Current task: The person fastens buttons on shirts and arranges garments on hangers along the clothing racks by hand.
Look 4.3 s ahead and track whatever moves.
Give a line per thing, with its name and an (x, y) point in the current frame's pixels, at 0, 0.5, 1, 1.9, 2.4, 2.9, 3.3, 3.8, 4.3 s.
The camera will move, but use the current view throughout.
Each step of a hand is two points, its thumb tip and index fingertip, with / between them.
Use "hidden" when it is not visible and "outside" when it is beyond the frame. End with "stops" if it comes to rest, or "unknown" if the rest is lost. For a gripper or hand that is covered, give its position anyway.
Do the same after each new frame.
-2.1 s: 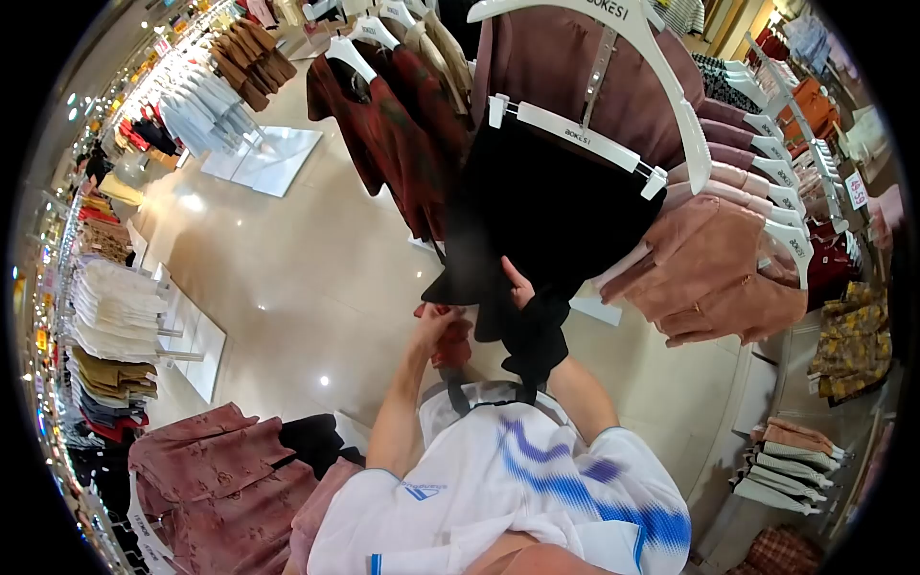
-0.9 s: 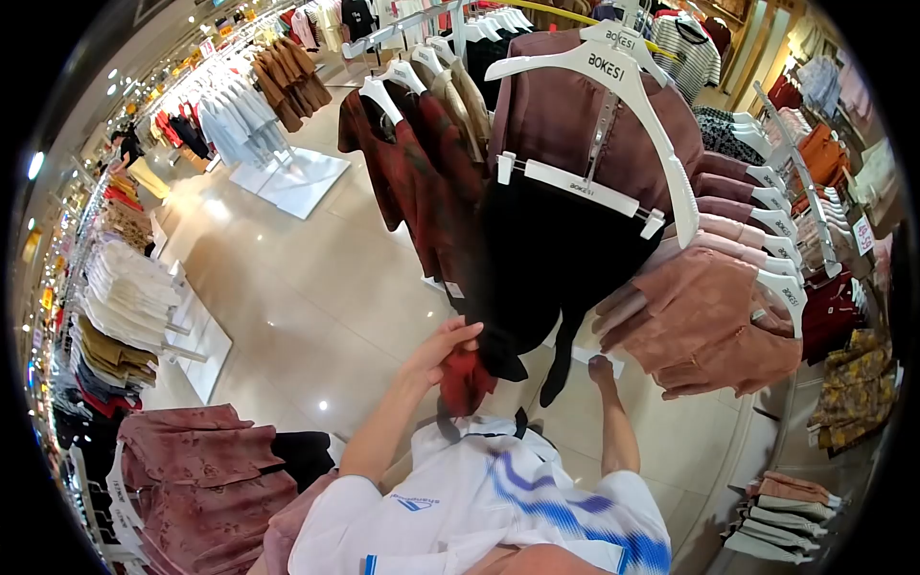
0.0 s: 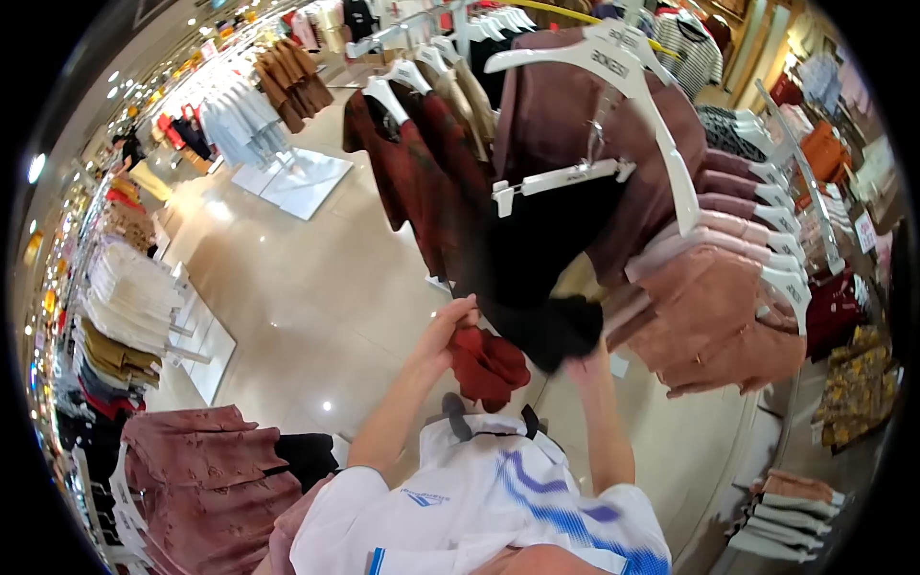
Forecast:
red button-up shirt: (489, 367) (487, 382) (497, 385) (410, 363) (384, 366) (378, 359) (371, 346) (332, 331) (290, 321)
black trousers on clip hanger: (543, 270) (542, 291) (534, 277) (498, 261) (485, 278) (498, 259) (494, 243) (519, 243) (519, 243)
left hand: (469, 298)/(472, 309) (479, 324)/(500, 335) (495, 326)/(503, 324) (457, 328)/(459, 321) (416, 322)/(409, 323) (400, 320)/(386, 323) (381, 311)/(377, 311) (284, 270)/(284, 278) (287, 288)/(288, 287)
right hand: (585, 310)/(572, 299) (544, 301)/(530, 308) (547, 325)/(526, 325) (474, 328)/(479, 328) (449, 320)/(447, 337) (454, 308)/(460, 329) (402, 345)/(411, 318) (403, 340)/(398, 326) (331, 306)/(324, 278)

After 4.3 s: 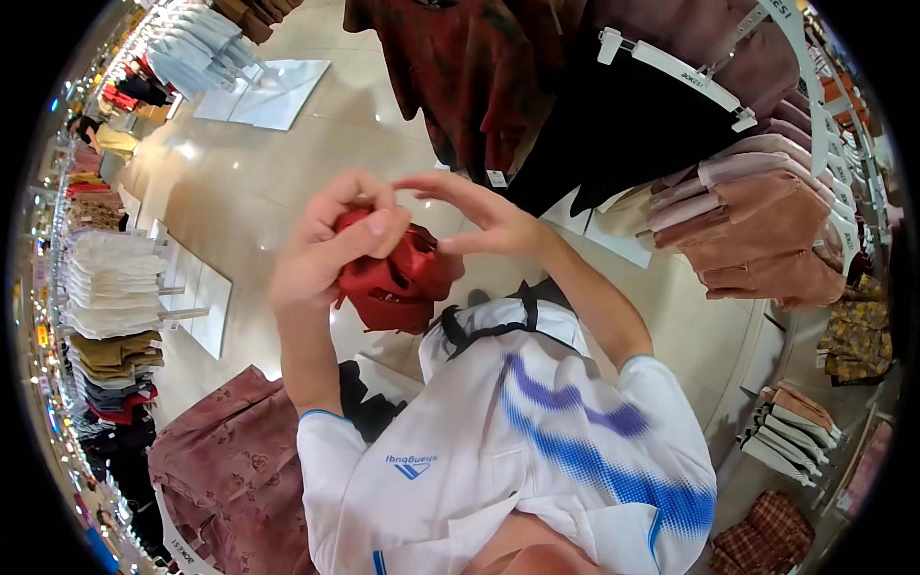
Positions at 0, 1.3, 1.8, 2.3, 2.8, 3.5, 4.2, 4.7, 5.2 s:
red button-up shirt: (394, 276) (364, 228) (354, 242) (390, 231) (425, 194) (445, 194) (426, 190) (359, 160) (313, 190)
left hand: (375, 215)/(374, 212) (231, 167)/(227, 168) (278, 164)/(267, 168) (186, 180)/(190, 184) (189, 158)/(192, 162) (221, 146)/(229, 154) (180, 102)/(192, 109) outside (159, 25)/(168, 30)
right hand: (437, 229)/(410, 185) (455, 189)/(457, 187) (403, 245)/(405, 220) (552, 159)/(537, 151) (619, 126)/(617, 115) (656, 134)/(653, 119) (623, 147)/(621, 134) (524, 191)/(529, 181) (444, 226)/(430, 214)

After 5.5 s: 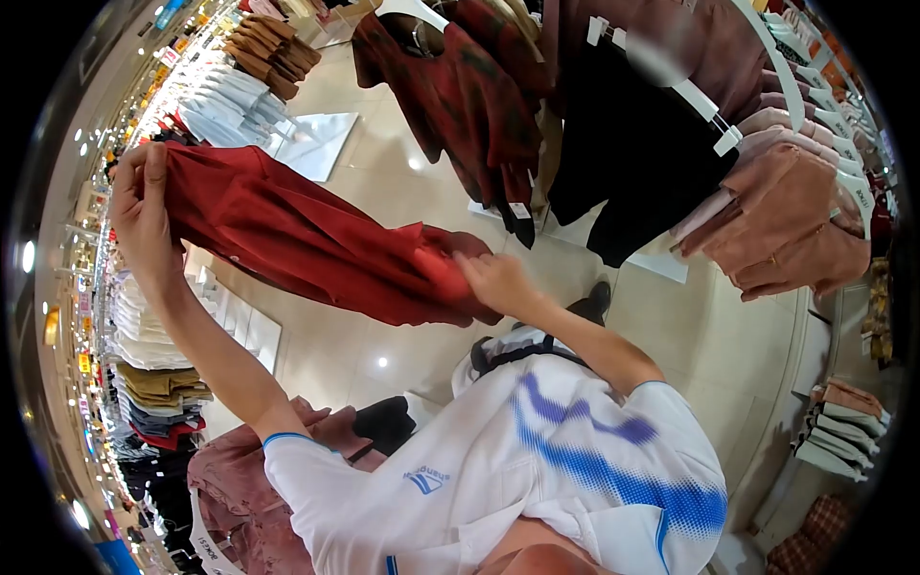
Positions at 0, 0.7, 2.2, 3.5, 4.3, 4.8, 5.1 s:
red button-up shirt: (319, 241) (290, 240) (416, 206) (546, 264) (549, 255) (565, 212) (608, 210)
white BOKESI hanger: (762, 36) (762, 36) hidden outside (831, 123) (843, 258) (830, 248)
black trousers on clip hanger: (632, 158) (632, 158) hidden (701, 154) (737, 225) (743, 313) (729, 323)
left hand: (153, 149)/(164, 146) (132, 177)/(144, 169) (288, 198)/(264, 192) (488, 199)/(492, 181) (443, 77)/(428, 64) (513, 45)/(505, 36) (563, 78)/(562, 71)
right hand: (477, 278)/(465, 253) (442, 276)/(400, 217) (635, 124)/(629, 106) outside/(737, 2) (814, 137)/(807, 132) (786, 249)/(789, 232) (761, 238)/(764, 220)

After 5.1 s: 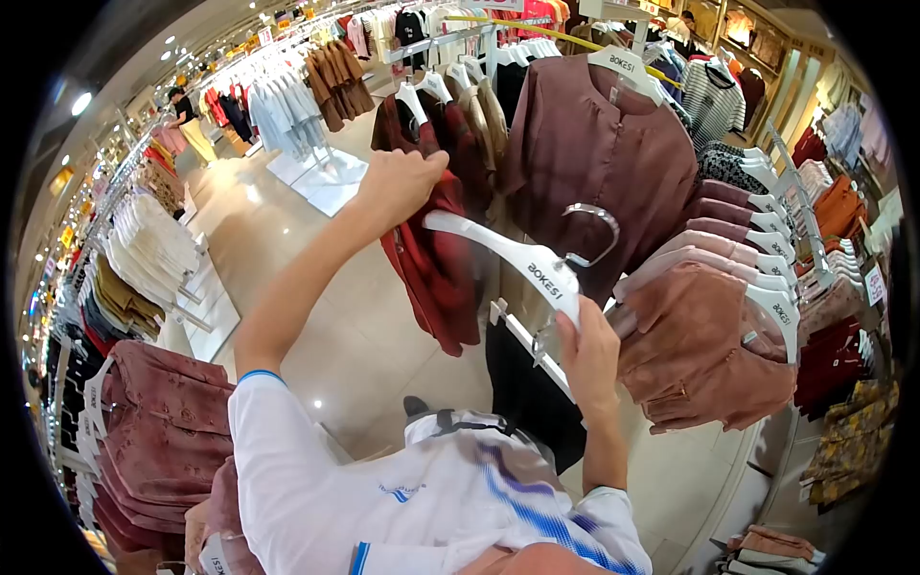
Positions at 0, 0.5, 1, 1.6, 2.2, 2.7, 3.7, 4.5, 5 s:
red button-up shirt: (436, 266) (457, 257) (488, 280) (482, 276) (503, 284) (548, 262) (518, 271) (514, 291) (523, 280)
white BOKESI hanger: (545, 277) (554, 275) (567, 257) (528, 199) (479, 173) (510, 168) (498, 173) (514, 184) (540, 158)
black trousers on clip hanger: (529, 388) (514, 388) (533, 383) (545, 378) (522, 361) (516, 335) (496, 345) (478, 389) (505, 377)
left hand: (425, 171)/(426, 167) (530, 313)/(527, 291) (506, 243)/(495, 189) (483, 200)/(485, 156) (430, 189)/(434, 164) (468, 185)/(473, 163) (467, 186)/(456, 166) (479, 199)/(471, 173) (460, 204)/(443, 170)
right hand: (565, 312)/(575, 298) (542, 296)/(567, 262) (551, 270)/(564, 228) (566, 316)/(560, 277) (667, 231)/(676, 232) (662, 155)/(659, 157) (613, 230)/(626, 202) (566, 196)/(565, 180) (606, 194)/(629, 183)

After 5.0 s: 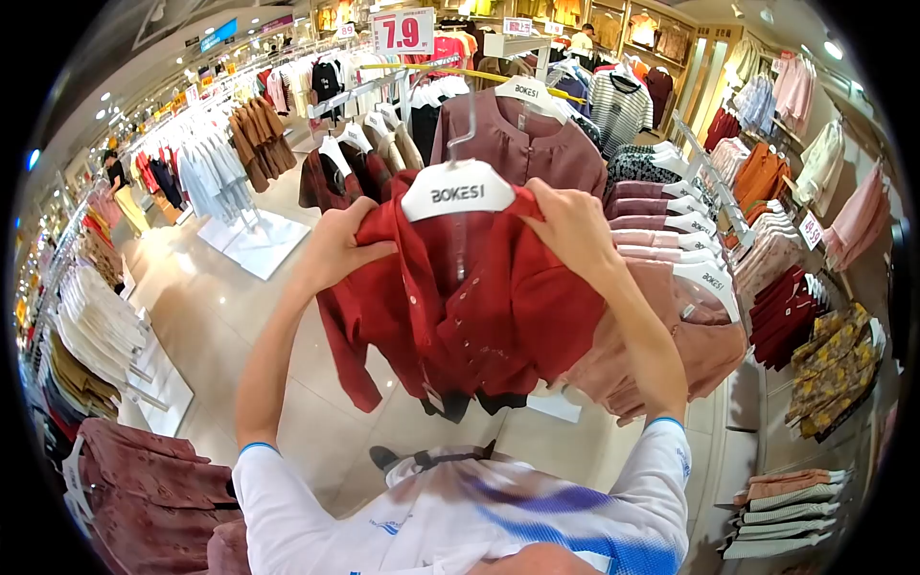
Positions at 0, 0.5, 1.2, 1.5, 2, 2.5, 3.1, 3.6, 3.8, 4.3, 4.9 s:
red button-up shirt: (460, 302) (482, 284) (502, 231) (494, 218) (488, 202) (482, 197) (473, 190) (482, 196) (493, 198) (503, 202) (495, 198)
white BOKESI hanger: (459, 191) (486, 164) (514, 100) (515, 104) stops
black trousers on clip hanger: (463, 402) (454, 378) (480, 361) (474, 327) (458, 295) (450, 287) (460, 284) stops
left hand: (394, 243)/(375, 215) (424, 212)/(401, 182) (467, 126)/(441, 113) (471, 126)/(447, 113) (472, 130)/(454, 114) (467, 131)/(447, 115) (463, 135)/(450, 112) (465, 206)/(451, 191) (477, 208)/(462, 190) (475, 193)/(469, 190) (461, 206)/(459, 197)
right hand: (522, 212)/(540, 198) (543, 193)/(565, 183) (554, 133)/(574, 135) (549, 134)/(572, 134) (542, 138)/(563, 138) (550, 148)/(572, 147) (545, 149)/(564, 126) (495, 200)/(497, 181) (497, 206)/(497, 192) (501, 214)/(500, 214) (503, 219)/(505, 218)

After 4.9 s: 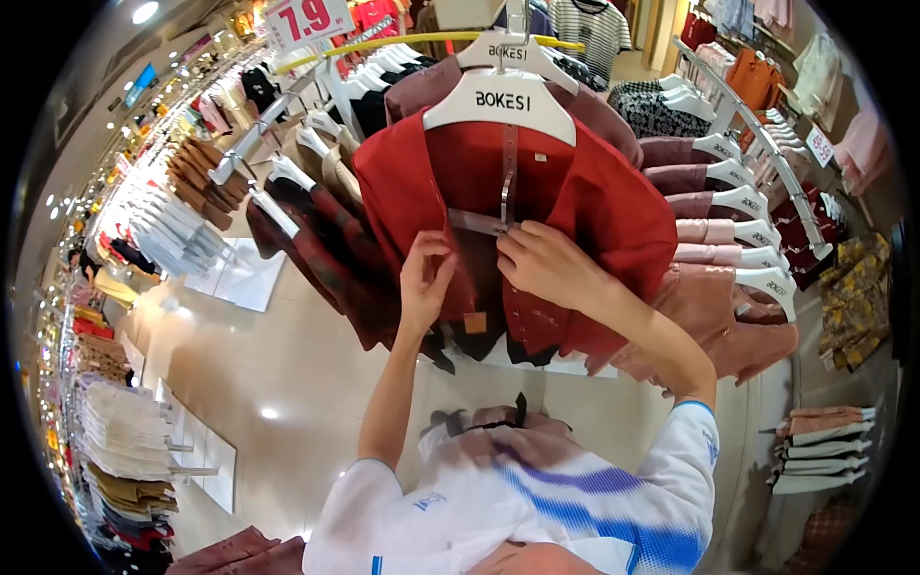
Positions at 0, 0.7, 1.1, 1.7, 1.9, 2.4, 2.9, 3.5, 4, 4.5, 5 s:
red button-up shirt: (503, 237) (472, 224) (474, 228) (486, 221) (480, 216) (480, 212) (490, 211) (487, 218) (475, 220) (482, 222) (483, 218)
left hand: (458, 259)/(451, 251) (457, 257)/(454, 251) (455, 259)/(451, 252) (469, 252)/(465, 245) (467, 249)/(463, 243) (468, 249)/(466, 240) (466, 245)/(464, 238) (460, 258)/(455, 250) (427, 262)/(415, 254) (457, 253)/(454, 244) (453, 251)/(453, 241)
right hand: (521, 266)/(523, 262) (488, 266)/(476, 251) (496, 267)/(495, 263) (494, 255)/(497, 250) (482, 251)/(473, 241) (485, 249)/(475, 234) (497, 249)/(484, 228) (495, 245)/(498, 228) (490, 260)/(488, 250) (481, 259)/(464, 245) (473, 262)/(456, 248)

